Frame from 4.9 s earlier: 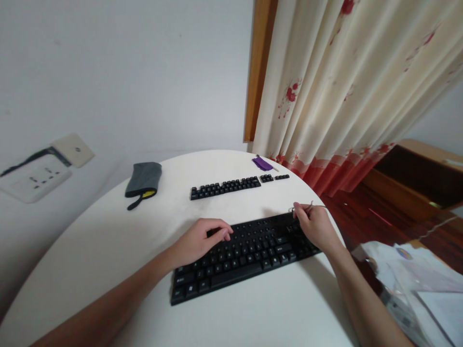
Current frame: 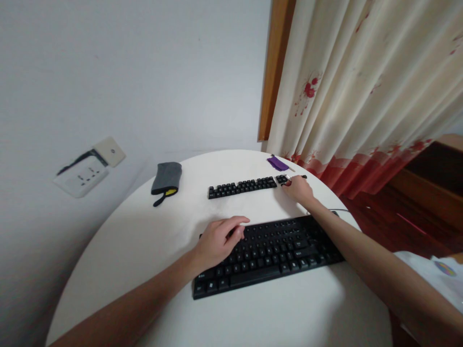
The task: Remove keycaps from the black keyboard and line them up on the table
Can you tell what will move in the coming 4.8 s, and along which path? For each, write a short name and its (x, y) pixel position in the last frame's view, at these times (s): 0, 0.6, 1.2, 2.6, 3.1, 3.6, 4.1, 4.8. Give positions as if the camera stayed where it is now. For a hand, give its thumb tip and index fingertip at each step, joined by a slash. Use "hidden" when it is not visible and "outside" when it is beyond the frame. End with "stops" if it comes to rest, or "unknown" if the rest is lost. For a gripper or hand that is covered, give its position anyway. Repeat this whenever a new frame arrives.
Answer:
wire keycap puller: (288, 180) (287, 180) (291, 177) (331, 219) (328, 217) (272, 225) (266, 240) (277, 227)
black keycap: hidden hidden hidden hidden (312, 226) (251, 233) (247, 231) (242, 228)
left hand: (242, 228)/(249, 223) (241, 228)/(249, 228) (240, 227)/(248, 229) (243, 229)/(248, 235) (246, 231)/(250, 235) (251, 241)/(254, 221) (253, 246)/(246, 245) (248, 231)/(250, 230)
right hand: (285, 188)/(287, 188) (283, 187)/(287, 186) (286, 182)/(289, 185) (321, 213)/(319, 225) (325, 202)/(320, 219) (262, 217)/(259, 230) (251, 243)/(249, 248) (272, 218)/(268, 231)

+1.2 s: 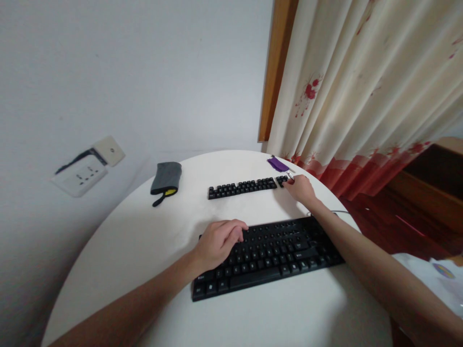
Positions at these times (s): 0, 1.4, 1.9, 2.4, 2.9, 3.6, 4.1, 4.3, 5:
wire keycap puller: (290, 178) (330, 221) (328, 219) (272, 227) (266, 242) (277, 229) (265, 237) (264, 238) (303, 184)
black keycap: hidden hidden (311, 228) (251, 234) (246, 232) (241, 229) (249, 230) (248, 233) (293, 186)
left hand: (239, 228)/(247, 231) (242, 230)/(247, 236) (245, 233)/(249, 236) (250, 242)/(253, 223) (252, 248)/(245, 247) (248, 233)/(249, 231) (244, 233)/(247, 228) (245, 234)/(246, 232) (244, 230)/(247, 236)
right hand: (285, 183)/(288, 186) (320, 214)/(319, 227) (325, 204)/(320, 220) (262, 219)/(259, 231) (250, 245)/(249, 250) (272, 219)/(268, 233) (256, 237)/(247, 232) (254, 238)/(247, 233) (292, 189)/(293, 186)

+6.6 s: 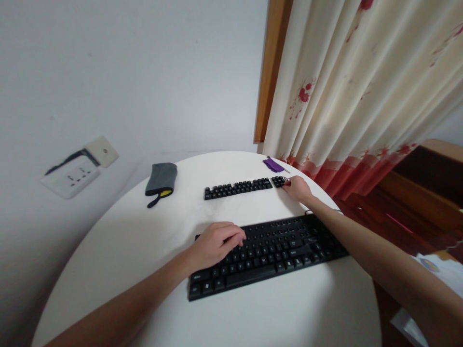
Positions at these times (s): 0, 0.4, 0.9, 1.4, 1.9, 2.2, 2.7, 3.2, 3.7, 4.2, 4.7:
wire keycap puller: (288, 181) (309, 172) (337, 215) (325, 221) (332, 220) (328, 217) (265, 223) (260, 232) (259, 230) (261, 224) (257, 234)
black keycap: hidden hidden hidden hidden (318, 232) (311, 226) (245, 234) (245, 239) (245, 233) (242, 228) (244, 233)
left hand: (241, 235)/(243, 244) (242, 235)/(243, 245) (243, 235)/(244, 244) (243, 235)/(244, 243) (243, 235)/(244, 244) (244, 236)/(245, 244) (246, 241)/(249, 225) (242, 243)/(247, 236) (242, 237)/(248, 234) (242, 233)/(245, 226) (244, 239)/(244, 233)
right hand: (284, 188)/(285, 187) (309, 169)/(300, 179) (329, 206)/(325, 220) (317, 214)/(317, 227) (327, 207)/(322, 224) (324, 202)/(318, 217) (255, 212)/(253, 228) (250, 231)/(248, 243) (253, 224)/(252, 239) (262, 217)/(254, 222) (248, 238)/(244, 235)

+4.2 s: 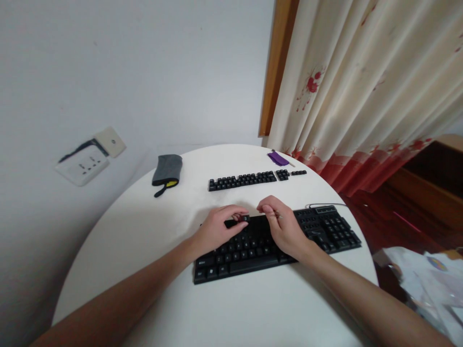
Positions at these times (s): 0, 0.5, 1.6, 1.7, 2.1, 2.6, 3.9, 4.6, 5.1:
wire keycap puller: (265, 214) (260, 224) (300, 178) (298, 177) (296, 175) (295, 173) (349, 210) (345, 210) (261, 206)
black keycap: (245, 218) (247, 222) (293, 181) (292, 180) (290, 177) stops
black keycap: hidden hidden hidden hidden hidden hidden hidden (327, 217) (248, 220)
left hand: (245, 223)/(248, 216) (247, 228)/(247, 223) (242, 218)/(245, 226) (243, 218)/(246, 226) (243, 219)/(246, 229) (243, 220)/(246, 230) (245, 220)/(246, 229) (245, 220)/(246, 229) (246, 228)/(250, 212)
right hand: (265, 207)/(257, 212) (252, 228)/(247, 224) (294, 184)/(294, 181) (294, 183)/(295, 181) (293, 181)/(295, 181) (291, 181)/(293, 179) (341, 203)/(337, 214) (341, 196)/(335, 209) (252, 204)/(253, 215)

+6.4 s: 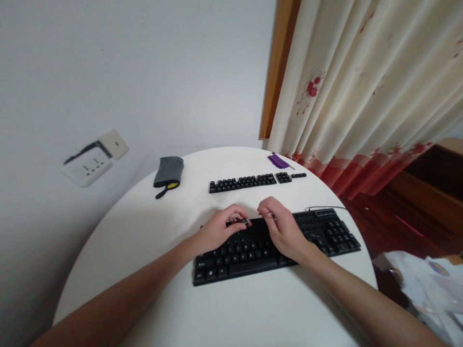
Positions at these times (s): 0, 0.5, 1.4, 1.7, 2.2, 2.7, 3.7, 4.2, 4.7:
wire keycap puller: (267, 215) (256, 225) (304, 177) (304, 177) (304, 176) (304, 177) (354, 210) (351, 208) (347, 216)
black keycap: (247, 222) (245, 225) (297, 180) stops
left hand: (247, 225)/(246, 220) (246, 228)/(238, 219) (236, 216)/(247, 226) (238, 216)/(247, 227) (236, 216)/(248, 227) (237, 216)/(248, 227) (242, 218)/(249, 228) stops
right hand: (266, 211)/(259, 218) (248, 231)/(244, 229) (299, 184)/(301, 183) (300, 184)/(302, 185) (298, 183)/(300, 183) (298, 183)/(301, 184) (344, 203)/(343, 216) (336, 204)/(337, 217) (333, 210)/(332, 219)

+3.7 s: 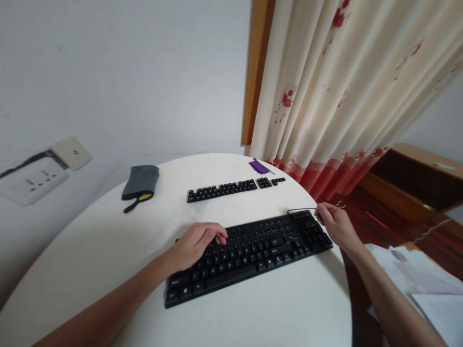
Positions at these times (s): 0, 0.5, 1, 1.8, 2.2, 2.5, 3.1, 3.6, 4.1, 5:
wire keycap puller: (326, 211) (323, 210) (321, 218) (323, 214) (325, 212) (278, 215) (247, 232) (246, 230) (245, 232) (248, 226)
black keycap: hidden hidden hidden hidden (309, 222) (259, 224) (227, 240) (230, 235) (229, 236) (235, 225)
left hand: (219, 228)/(228, 238) (220, 228)/(228, 239) (220, 229)/(227, 239) (220, 230)/(227, 240) (223, 231)/(227, 241) (227, 241)/(231, 233) (225, 243)/(230, 235) (225, 241)/(229, 238) (226, 242)/(230, 237) (224, 235)/(225, 229)
right hand: (317, 205)/(317, 217) (310, 207)/(312, 219) (309, 212)/(308, 221) (314, 206)/(312, 219) (318, 201)/(314, 214) (272, 202)/(268, 217) (232, 233)/(229, 242) (237, 226)/(233, 238) (237, 225)/(236, 240) (240, 228)/(238, 227)

